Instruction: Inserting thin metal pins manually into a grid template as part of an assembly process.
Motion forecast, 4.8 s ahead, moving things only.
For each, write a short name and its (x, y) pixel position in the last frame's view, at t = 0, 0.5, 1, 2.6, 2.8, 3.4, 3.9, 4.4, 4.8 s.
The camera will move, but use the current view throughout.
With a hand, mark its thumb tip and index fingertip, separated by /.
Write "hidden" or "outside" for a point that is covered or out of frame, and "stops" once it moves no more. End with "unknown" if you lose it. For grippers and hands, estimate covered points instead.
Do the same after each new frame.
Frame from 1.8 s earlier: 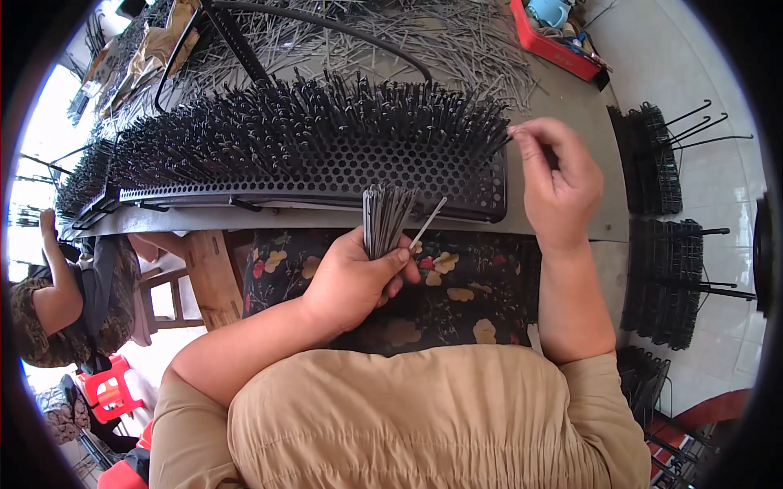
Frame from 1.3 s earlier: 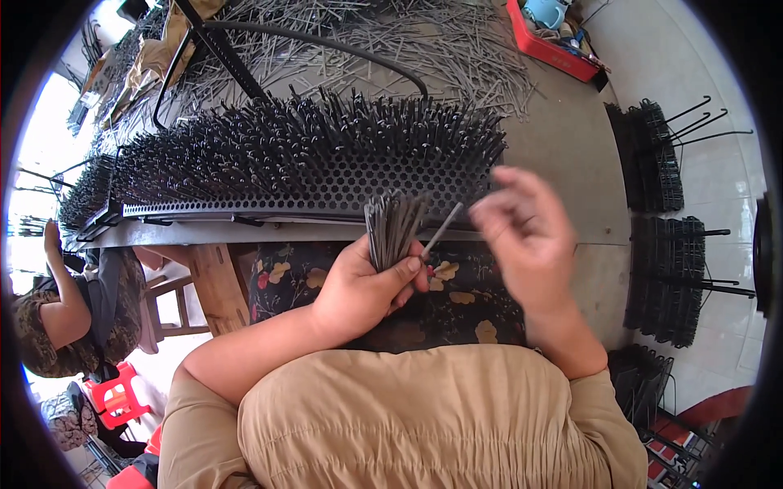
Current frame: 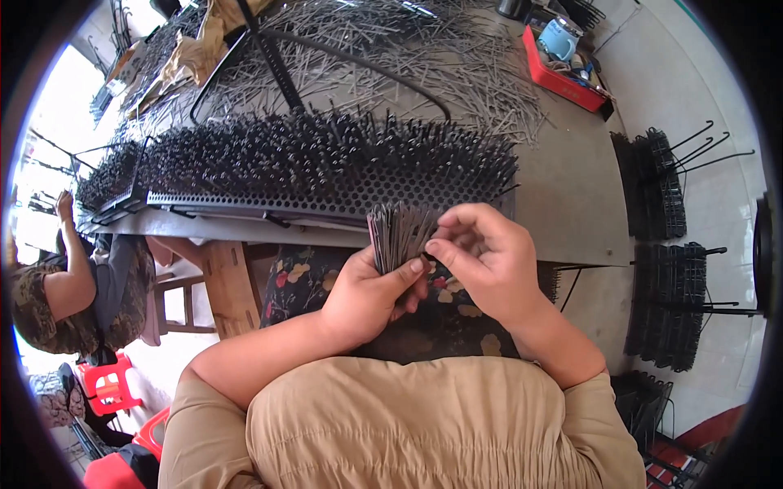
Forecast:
bundle of thin metal pins: (398, 238) (351, 236) (351, 232) hidden (355, 230) stops
thin metal pin: (431, 241) (398, 176) (404, 163) (408, 166) (415, 163) (399, 157) (404, 160) (370, 157) hidden
left hand: (417, 262)/(424, 263) (372, 251)/(380, 254) (372, 252)/(378, 257) unknown
right hand: (441, 243)/(445, 227) (409, 155)/(422, 127) (423, 160)/(430, 147) (453, 153)/(449, 151) (458, 150)/(454, 147) (440, 137)/(435, 127) (447, 143)/(438, 139) (393, 147)/(380, 138) (390, 163)/(369, 150)

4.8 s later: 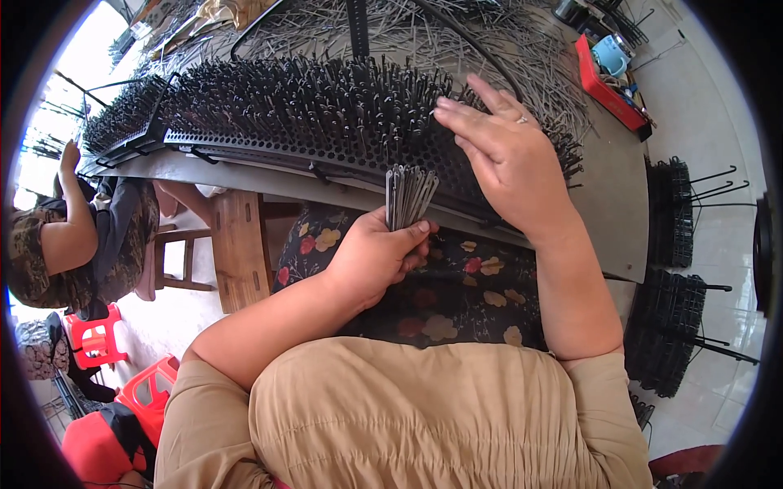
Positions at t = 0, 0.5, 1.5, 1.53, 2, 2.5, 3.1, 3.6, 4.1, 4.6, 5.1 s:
bundle of thin metal pins: (407, 199) (229, 185) (180, 281) (177, 288) (149, 431) (424, 215) (373, 209) (380, 199) (402, 206) (407, 205) (397, 205)
thin metal pin: hidden hidden hidden hidden hidden (467, 218) (499, 126) hidden hidden hidden hidden
thin metal pin: hidden hidden hidden hidden hidden hidden (430, 199) (445, 183) (498, 128) hidden hidden
thin metal pin: hidden hidden hidden hidden hidden hidden hidden hidden (432, 205) (507, 158) (505, 135)
left hand: (426, 224)/(430, 230) (328, 186)/(325, 160) unknown
right hand: (466, 134)/(448, 115) (646, 184)/(653, 154) (697, 420)/(706, 408) (694, 424)/(704, 412) (676, 354)/(703, 316) (470, 233)/(468, 231) (494, 133)/(526, 103) (484, 156)/(495, 127) (503, 132)/(511, 117) (503, 160)/(521, 145) (517, 130)/(528, 123)

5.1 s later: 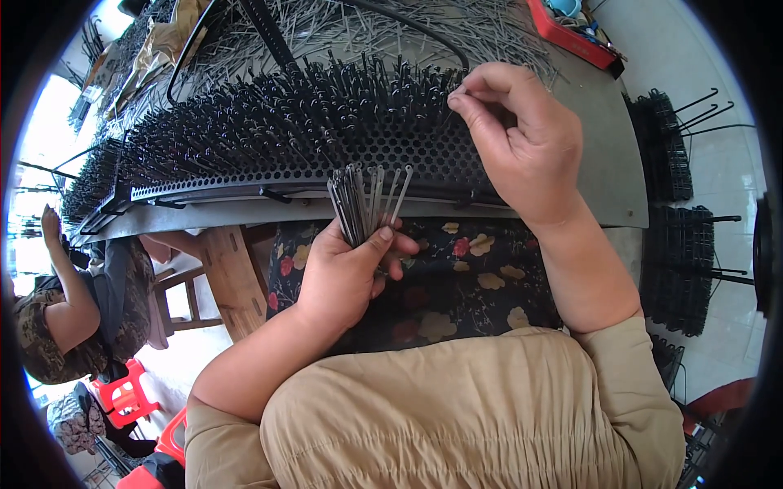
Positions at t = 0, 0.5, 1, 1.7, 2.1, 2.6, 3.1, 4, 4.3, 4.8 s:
bundle of thin metal pins: (360, 207) (366, 211) (371, 208) (384, 201) (379, 200) (390, 208) (398, 207) (382, 201) (403, 221) (396, 214)
thin metal pin: (401, 196) (439, 178) (462, 105) hidden hidden hidden hidden hidden hidden hidden
thin metal pin: hidden (413, 196) (411, 198) (490, 116) hidden hidden hidden hidden hidden hidden
thin metal pin: hidden hidden hidden (424, 197) (483, 117) hidden hidden hidden hidden hidden
thin metal pin: hidden hidden hidden hidden (425, 196) (470, 181) (480, 142) hidden hidden hidden
thin metal pin: hidden hidden hidden hidden hidden hidden (435, 199) (465, 203) (457, 204) (521, 123)
left hand: (388, 227)/(395, 223) (399, 227)/(409, 224) (401, 227)/(411, 227) (409, 225)/(420, 218) (404, 222)/(412, 220) (425, 228)/(436, 226) (425, 230)/(436, 229) (420, 226)/(433, 231) (427, 234)/(437, 232) (423, 232)/(431, 240)
right hand: (464, 95)/(472, 85) (454, 156)/(457, 124) (475, 105)/(479, 90) (516, 106)/(534, 91) (504, 109)/(518, 96) (493, 153)/(501, 130) (496, 132)/(504, 128) (466, 201)/(457, 178) (453, 209)/(445, 186) (520, 128)/(556, 103)

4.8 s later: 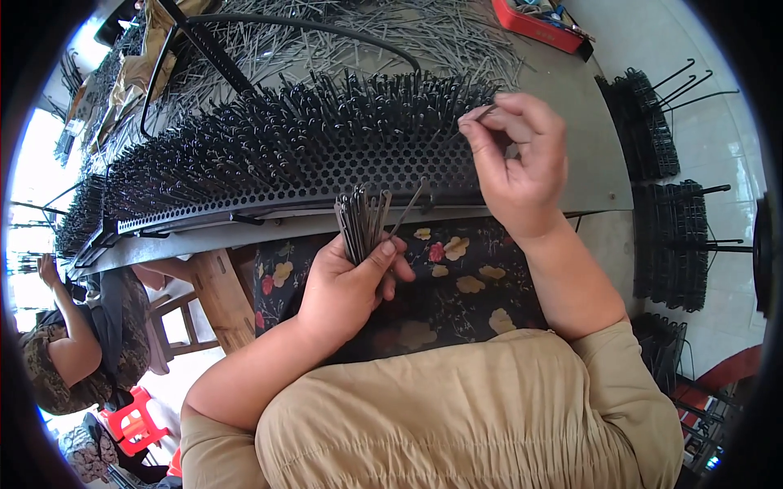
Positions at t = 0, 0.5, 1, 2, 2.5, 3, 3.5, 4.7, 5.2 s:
bundle of thin metal pins: (362, 226) (360, 219) (380, 219) (376, 215) (373, 219) (396, 227) (373, 211) (365, 210) (363, 208)
thin metal pin: (475, 120) (443, 132) hidden hidden hidden hidden hidden hidden hidden
thin metal pin: (407, 208) (407, 200) (467, 136) hidden hidden hidden hidden hidden hidden
thin metal pin: hidden hidden (401, 211) (424, 206) (465, 129) hidden hidden hidden hidden
few thin metal pins: hidden hidden hidden hidden (416, 213) (463, 194) (507, 135) (493, 136) (495, 126)
left hand: (390, 241)/(399, 248) (389, 236)/(398, 243) (400, 242)/(414, 233) (409, 234)/(416, 236) (405, 239)/(411, 241) (421, 247)/(433, 241) (393, 233)/(406, 231) (384, 229)/(395, 232) (382, 227)/(391, 230)
right hand: (477, 125)/(508, 94) (468, 123)/(468, 113) (497, 117)/(511, 87) (449, 198)/(446, 194) (481, 126)/(482, 118) (502, 156)/(500, 141) (554, 127)/(554, 115) (523, 125)/(517, 112) (512, 117)/(511, 105)

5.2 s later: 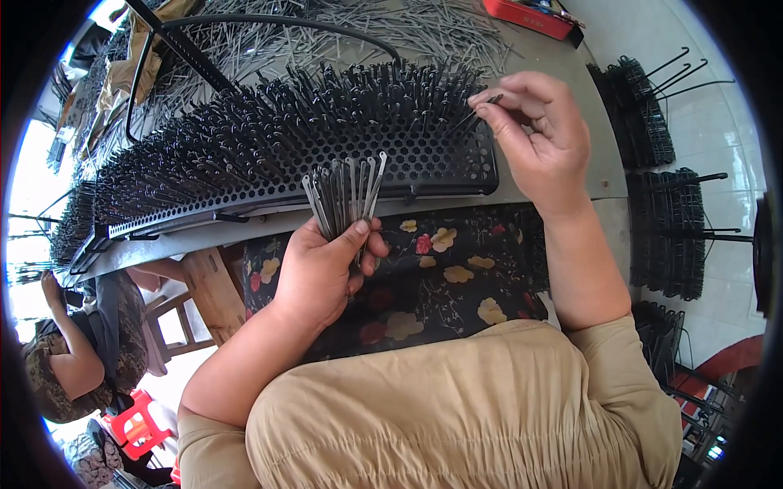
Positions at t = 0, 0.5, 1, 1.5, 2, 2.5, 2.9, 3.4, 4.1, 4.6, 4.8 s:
bundle of thin metal pins: (344, 202) (353, 206) (352, 212) (368, 226) (375, 229) (388, 235) (384, 229) (342, 224) (300, 234) (309, 229) (310, 230)
thin metal pin: (377, 185) (388, 191) (387, 199) (420, 208) (484, 118) hidden hidden hidden hidden hidden hidden
thin metal pin: hidden hidden hidden hidden hidden (470, 193) (503, 124) hidden hidden hidden hidden
few thin metal pins: hidden hidden hidden hidden hidden hidden hidden (376, 206) (328, 119) (314, 112) (311, 118)
left hand: (363, 220)/(373, 223) (372, 229)/(379, 231) (371, 236)/(379, 239) (389, 249)/(401, 244) (393, 252)/(403, 252) (403, 258)/(415, 255) (399, 254)/(410, 251) (367, 238)/(385, 236) (325, 250)/(338, 250) (331, 249)/(344, 248) (332, 248)/(345, 247)
right hand: (492, 102)/(490, 89) (484, 109)/(476, 103) (497, 109)/(494, 104) (439, 190)/(434, 177) (502, 113)/(507, 103) (508, 136)/(508, 121) (522, 111)/(529, 111) (385, 203)/(379, 169) (345, 105)/(345, 83) (320, 102)/(322, 83) (326, 109)/(318, 90)

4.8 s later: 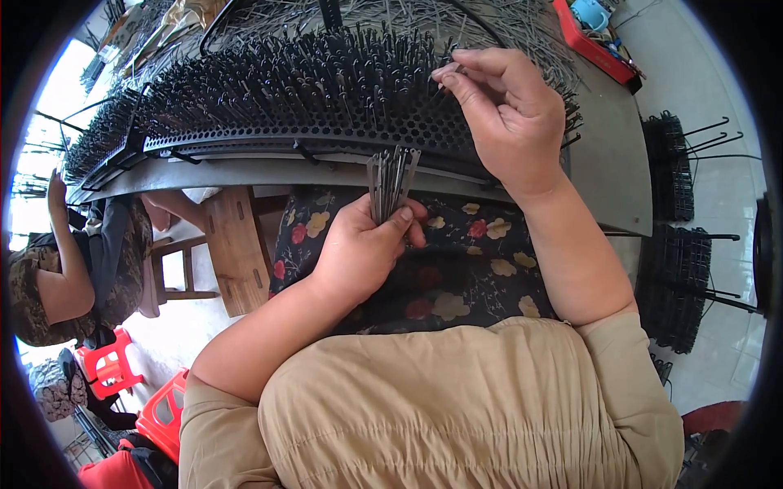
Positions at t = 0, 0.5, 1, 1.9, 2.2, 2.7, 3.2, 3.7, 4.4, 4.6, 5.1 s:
bundle of thin metal pins: (390, 187) (390, 186) (393, 189) (400, 192) (398, 192) (394, 195) (401, 195) (407, 196) (402, 193) stops
thin metal pin: hidden hidden (471, 130) (459, 96) (449, 101) hidden hidden hidden hidden hidden hidden
few thin metal pins: hidden hidden hidden hidden hidden (453, 174) (525, 112) (518, 118) (480, 105) (483, 99) (512, 97)
left hand: (409, 210)/(421, 213) (406, 206)/(423, 212) (415, 209)/(428, 214) (417, 217)/(427, 222) (416, 214)/(428, 221) (424, 216)/(441, 221) (427, 223)/(438, 224) (429, 227)/(439, 230) (426, 222)/(433, 224) stops
right hand: (456, 78)/(459, 59) (460, 100)/(458, 87) (504, 101)/(517, 74) (475, 97)/(472, 84) (464, 97)/(459, 84) (466, 152)/(460, 132) (567, 107)/(576, 99) (554, 112)/(556, 106) (495, 97)/(496, 87) (499, 95)/(496, 84) (530, 83)/(530, 71)

